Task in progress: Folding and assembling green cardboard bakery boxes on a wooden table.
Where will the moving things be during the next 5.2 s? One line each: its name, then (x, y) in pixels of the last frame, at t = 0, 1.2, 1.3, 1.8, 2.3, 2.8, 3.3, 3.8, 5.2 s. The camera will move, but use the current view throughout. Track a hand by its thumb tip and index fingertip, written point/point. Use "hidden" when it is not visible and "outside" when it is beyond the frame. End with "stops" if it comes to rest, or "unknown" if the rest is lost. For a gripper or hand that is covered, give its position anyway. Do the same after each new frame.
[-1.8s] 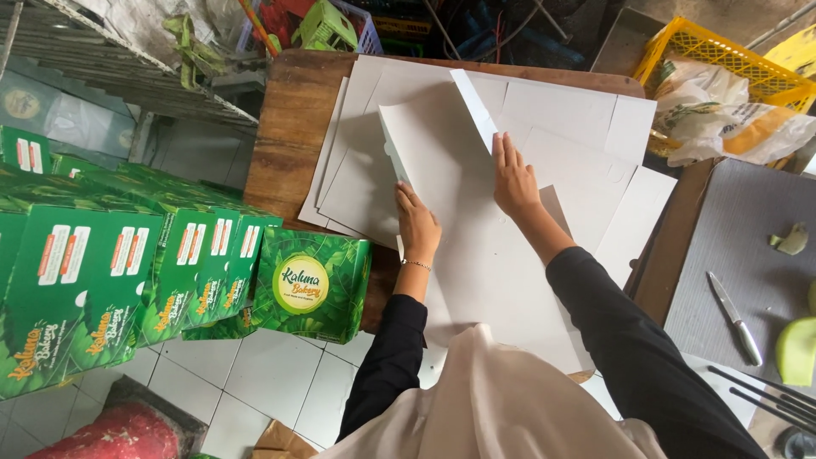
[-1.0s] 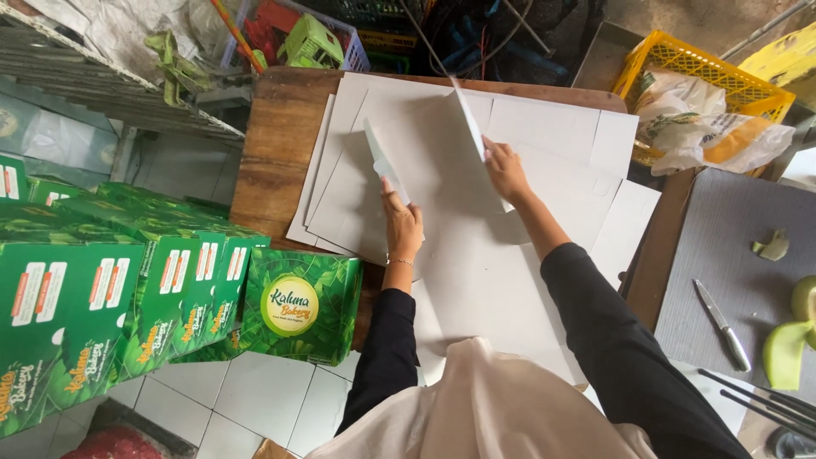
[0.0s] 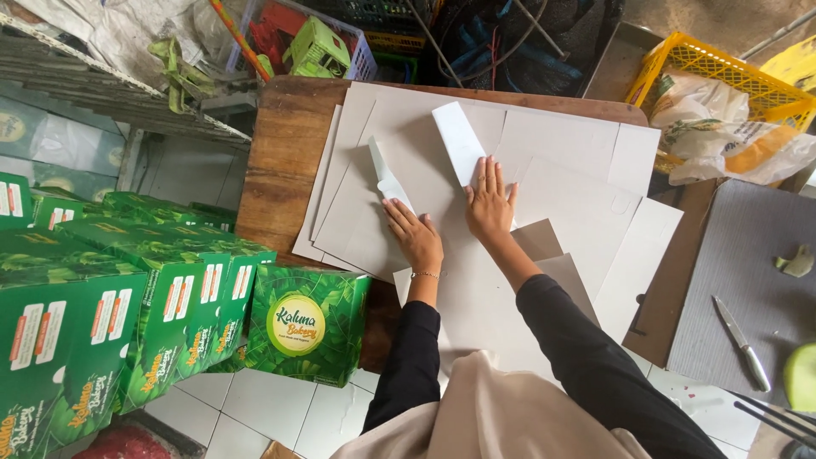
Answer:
white and green cardboard bakery box blank: (478, 270) (480, 264) (482, 262) (590, 220) (576, 253) (583, 243) (585, 241) (578, 242) (579, 230)
left hand: (427, 213)/(392, 200) (388, 209)/(374, 197) (388, 208)/(375, 197) (458, 265)/(451, 259) (463, 338)/(453, 315) (460, 314)/(457, 307) (463, 301)/(459, 292) (465, 321)/(472, 308) (495, 313)/(485, 277)
right hand: (467, 186)/(482, 158) (539, 232)/(554, 209) (545, 240)/(553, 224) (581, 132)/(579, 121) (505, 329)/(496, 303) (508, 316)/(514, 301) (509, 306)/(510, 277) (521, 318)/(512, 307) (492, 314)/(495, 275)

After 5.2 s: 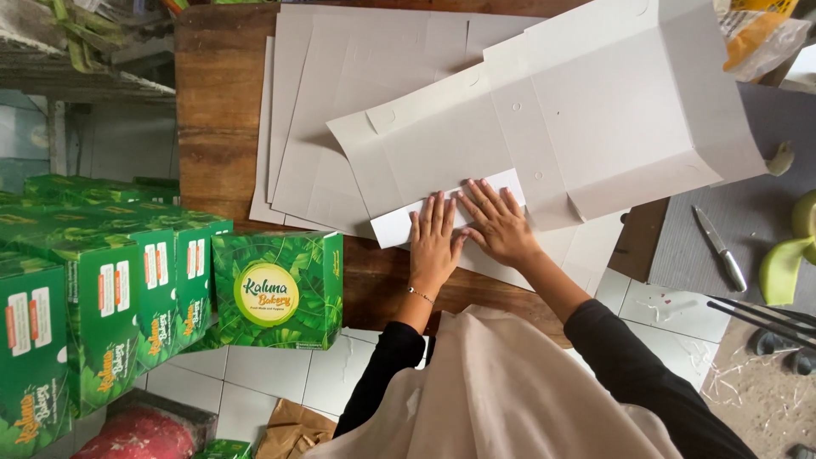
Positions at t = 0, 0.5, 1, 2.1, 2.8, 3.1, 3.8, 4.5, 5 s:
white and green cardboard bakery box blank: (542, 131) (537, 132) (541, 135) (542, 158) (531, 148) (535, 147) (529, 154) stops
left hand: (465, 233)/(450, 197) (459, 234)/(448, 197) (412, 230)/(399, 217) (356, 165)/(332, 132) (384, 162)/(381, 143) (402, 178)/(401, 148) (419, 187)/(405, 154) (390, 209)/(373, 182) (392, 216)/(335, 204)
right hand: (461, 233)/(461, 194) (460, 231)/(455, 195) (414, 220)/(414, 203) (391, 161)/(379, 128) (410, 162)/(392, 151) (431, 150)/(425, 122) (429, 171)/(425, 133) (415, 161)/(412, 123) (356, 188)/(356, 178)

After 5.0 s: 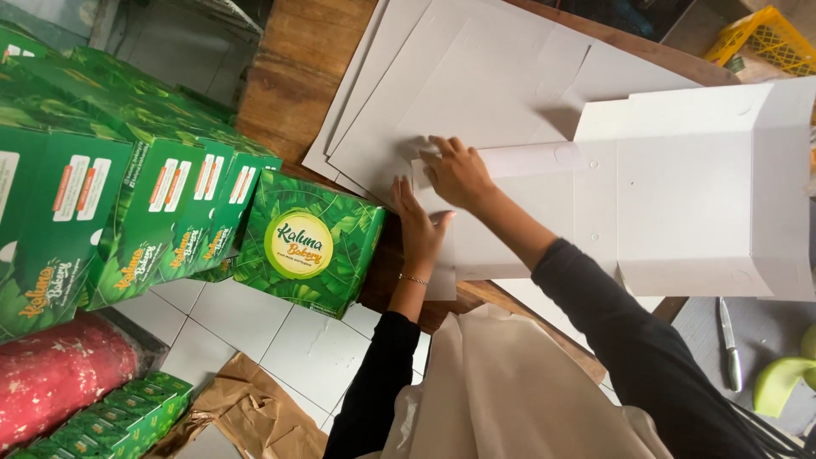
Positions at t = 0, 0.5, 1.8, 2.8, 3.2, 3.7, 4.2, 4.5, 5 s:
white and green cardboard bakery box blank: (612, 198) (611, 200) (623, 218) (811, 122) (763, 173) outside outside (650, 129) (574, 160)
left hand: (453, 208)/(404, 176) (432, 195)/(421, 158) (442, 255)/(428, 242) outside/(458, 2) (568, 243)/(546, 254) (650, 52)/(629, 59) (759, 158)/outside (493, 266)/(508, 263) (477, 289)/(486, 280)
right hand: (428, 169)/(429, 160) (434, 189)/(431, 155) (445, 317)/(457, 275) (782, 170)/(722, 142) (774, 131)/(738, 100) outside outside (642, 324)/(640, 324) (545, 318)/(548, 278)

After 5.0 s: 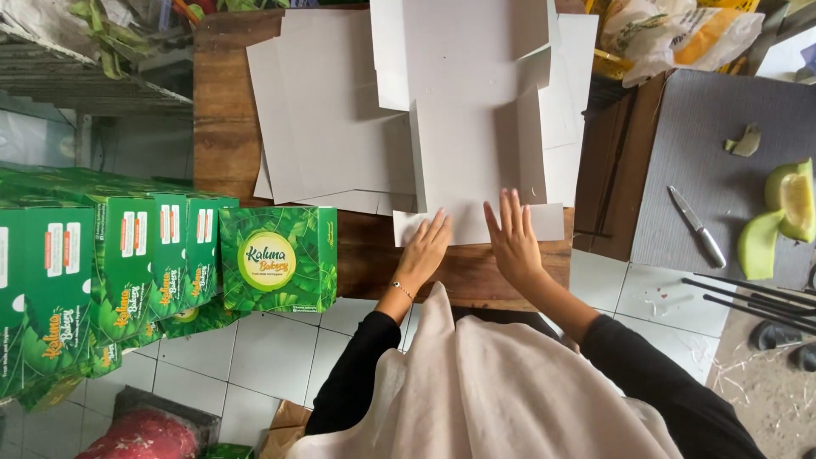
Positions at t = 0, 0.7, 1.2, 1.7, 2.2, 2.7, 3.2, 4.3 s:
white and green cardboard bakery box blank: (467, 92) (460, 89) (463, 83) (466, 78) (462, 83) (465, 80) (472, 128) (478, 130)
left hand: (439, 240)/(443, 229) (427, 223)/(426, 206) (423, 193)/(409, 177) (450, 212)/(456, 175) (456, 206)/(447, 167) (440, 213)/(445, 205) (427, 262)/(430, 254) (392, 181)/(387, 173)
right hand: (503, 239)/(488, 202) (503, 211)/(489, 195) (506, 183)/(515, 166) (499, 191)/(472, 173) (479, 207)/(471, 168) (494, 217)/(492, 202) (551, 177)/(508, 171) (541, 174)/(545, 173)

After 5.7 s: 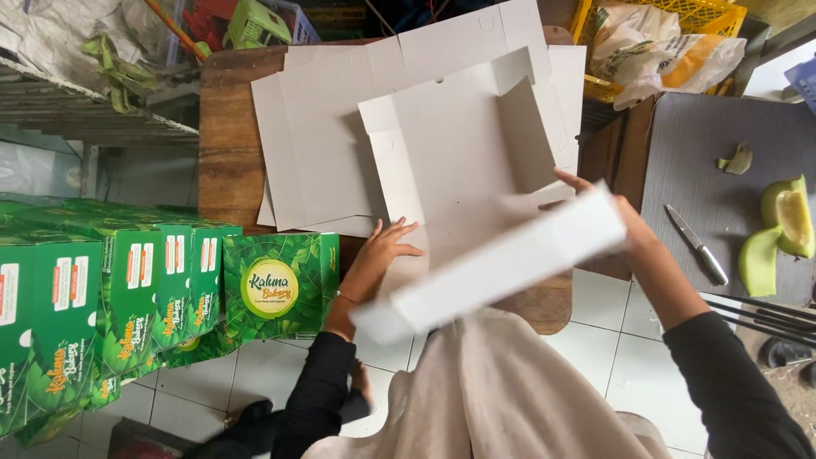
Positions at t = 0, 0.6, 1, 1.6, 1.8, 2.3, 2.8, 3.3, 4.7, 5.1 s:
white and green cardboard bakery box blank: (474, 204) (480, 169) (481, 166) (472, 156) (474, 153) (475, 159) (481, 153) (483, 161) (478, 160) (469, 157)
left hand: (404, 252)/(416, 245) (416, 205)/(393, 200) (415, 191)/(391, 184) (408, 110)/(399, 99) (412, 113)/(388, 92) (462, 157)/(446, 128) (465, 161)/(450, 134) (473, 201)/(460, 168) (467, 187)/(458, 155) (459, 184)/(438, 153)
right hand: (561, 229)/(552, 211) (541, 192)/(553, 195) (539, 190)/(556, 188) (532, 189)/(547, 185) (529, 187)/(546, 185) (532, 192)/(565, 180) (490, 180)/(492, 155) (492, 196)/(496, 168) (491, 178)/(493, 151) (500, 178)/(515, 149)

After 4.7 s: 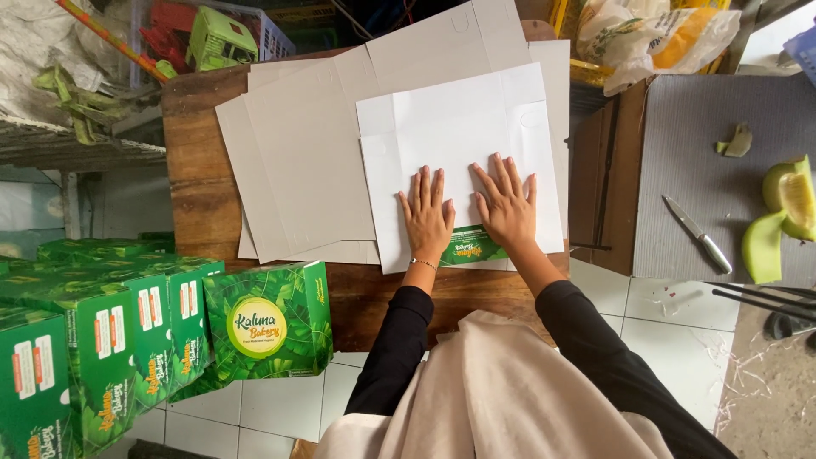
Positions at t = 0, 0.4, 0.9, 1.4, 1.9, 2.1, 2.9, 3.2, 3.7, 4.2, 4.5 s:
white and green cardboard bakery box blank: (460, 172) (450, 169) (451, 172) (453, 183) (459, 199) (459, 177) (451, 167) (449, 176) (472, 161) (459, 177) (458, 180)
left hand: (451, 199)/(439, 168) (442, 197)/(417, 166) (435, 207)/(409, 175) (438, 219)/(414, 186) (381, 225)/(364, 212) (368, 213)/(356, 200) (310, 239)/(342, 218) (366, 267)/(366, 255) (422, 256)/(425, 253) (438, 286)/(433, 283) (426, 275)/(424, 273)
right hand: (475, 191)/(475, 162) (484, 189)/(499, 157) (481, 159)/(500, 135) (478, 153)/(496, 116) (532, 186)/(557, 168) (546, 169)/(565, 157) (547, 222)/(541, 218) (545, 252)/(519, 247) (435, 327)/(440, 305) (456, 270)/(460, 264) (446, 332)/(444, 307)

